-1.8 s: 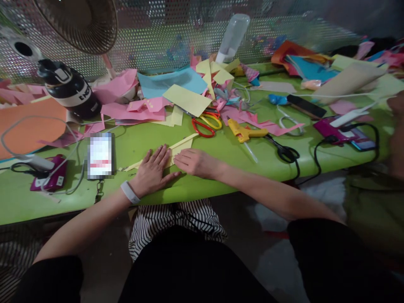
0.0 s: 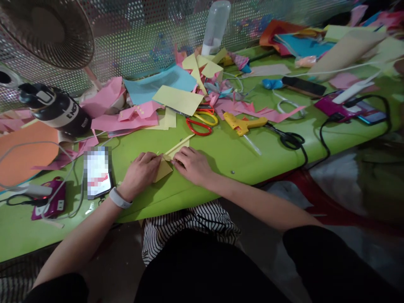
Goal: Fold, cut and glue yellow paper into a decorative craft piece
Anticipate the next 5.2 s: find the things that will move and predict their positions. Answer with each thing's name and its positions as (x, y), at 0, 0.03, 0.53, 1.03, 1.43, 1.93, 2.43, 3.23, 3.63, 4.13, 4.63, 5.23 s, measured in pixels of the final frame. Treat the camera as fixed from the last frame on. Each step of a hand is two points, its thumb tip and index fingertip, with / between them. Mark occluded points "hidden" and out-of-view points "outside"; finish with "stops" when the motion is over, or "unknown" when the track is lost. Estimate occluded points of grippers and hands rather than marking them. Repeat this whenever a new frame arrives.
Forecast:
left hand: (159, 164)/(163, 158) (159, 164)/(163, 158) (162, 166)/(162, 157) (170, 175)/(168, 161) (174, 178)/(169, 159) (173, 179)/(171, 158) stops
right hand: (173, 161)/(174, 163) (173, 161)/(173, 163) (175, 157)/(173, 159) (175, 158)/(174, 159) (175, 158)/(175, 160) (174, 157)/(174, 159) (177, 155)/(173, 156) (178, 155)/(175, 154) (176, 157)/(174, 154) (175, 160)/(173, 156) (175, 160)/(174, 159) (171, 184)/(172, 162)

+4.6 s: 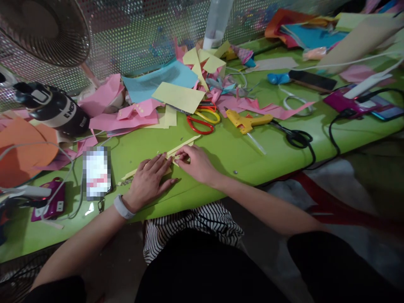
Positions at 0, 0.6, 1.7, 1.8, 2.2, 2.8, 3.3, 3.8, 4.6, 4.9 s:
left hand: (176, 180)/(174, 158) (175, 180)/(173, 158) (176, 180)/(171, 157) (176, 180)/(172, 157) (176, 181)/(172, 157) (168, 159)/(162, 160) (173, 162)/(162, 161) (171, 163)/(161, 155) (170, 162)/(161, 155) (166, 161)/(162, 155)
right hand: (175, 160)/(175, 158) (171, 185)/(173, 162) (170, 190)/(174, 162) (170, 190)/(173, 163) (172, 189)/(171, 164) stops

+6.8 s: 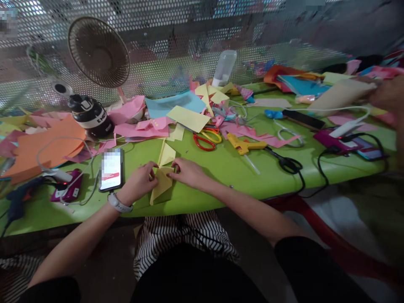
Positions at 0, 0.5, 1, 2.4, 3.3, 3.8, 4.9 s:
folded yellow paper craft piece: (163, 171) (168, 157) (178, 164) (179, 167) (181, 165) stops
left hand: (155, 180)/(158, 169) (161, 171)/(163, 159) (172, 171)/(175, 162) (176, 179)/(179, 172) (183, 181)/(183, 167) (190, 189)/(184, 167) (191, 191)/(183, 169)
right hand: (167, 175)/(171, 168) (169, 157)/(173, 156) (179, 159)/(178, 158) (188, 165)/(184, 172) (191, 166)/(184, 168) (191, 165)/(186, 166) (190, 165)/(189, 165)

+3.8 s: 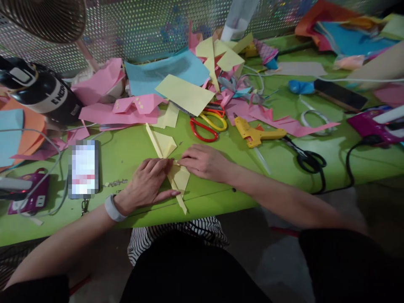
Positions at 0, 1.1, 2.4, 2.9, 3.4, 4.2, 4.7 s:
right hand: (183, 164)/(177, 163) (182, 162)/(181, 162) (178, 185)/(179, 158) (172, 189)/(173, 162) (174, 179)/(171, 154) (167, 177)/(165, 152) (167, 176)/(165, 154)

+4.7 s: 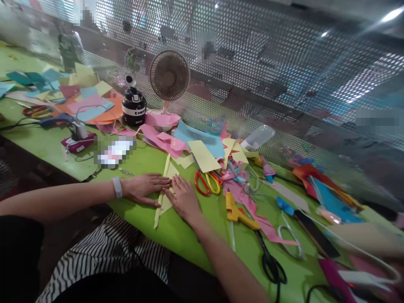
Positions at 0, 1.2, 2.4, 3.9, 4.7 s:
folded yellow paper craft piece: (167, 185) (168, 181) (164, 181) (173, 170) (183, 162)
left hand: (160, 207)/(173, 187) (168, 172)/(164, 169) (170, 181)/(168, 178) (166, 178)/(166, 176) (168, 153)/(172, 140)
right hand: (164, 190)/(171, 178) (174, 173)/(177, 168) (187, 164)/(182, 167) (189, 166)/(190, 166) (200, 170)/(202, 168)

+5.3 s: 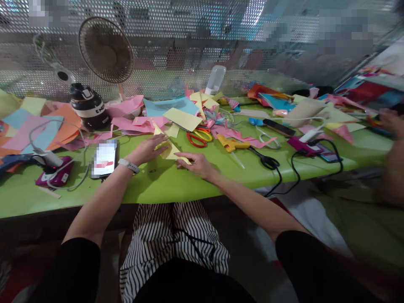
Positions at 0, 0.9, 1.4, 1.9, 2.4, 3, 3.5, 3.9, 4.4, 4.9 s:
folded yellow paper craft piece: (170, 149) (179, 149) (180, 150) (178, 150) (177, 149) (177, 152) (176, 149) stops
left hand: (168, 148)/(169, 140) (179, 155)/(178, 141) (179, 155)/(178, 142) (176, 153)/(177, 145) (177, 155)/(177, 145) (181, 163)/(179, 147) (181, 163)/(181, 148) (177, 160)/(179, 148) stops
right hand: (177, 163)/(172, 156) (181, 168)/(179, 154) (183, 172)/(179, 159) (185, 168)/(180, 161) (189, 169)/(181, 163) (187, 166)/(180, 165) (184, 165)/(185, 165) (179, 156)/(185, 160) (182, 164)/(185, 162) (179, 157)/(184, 160)

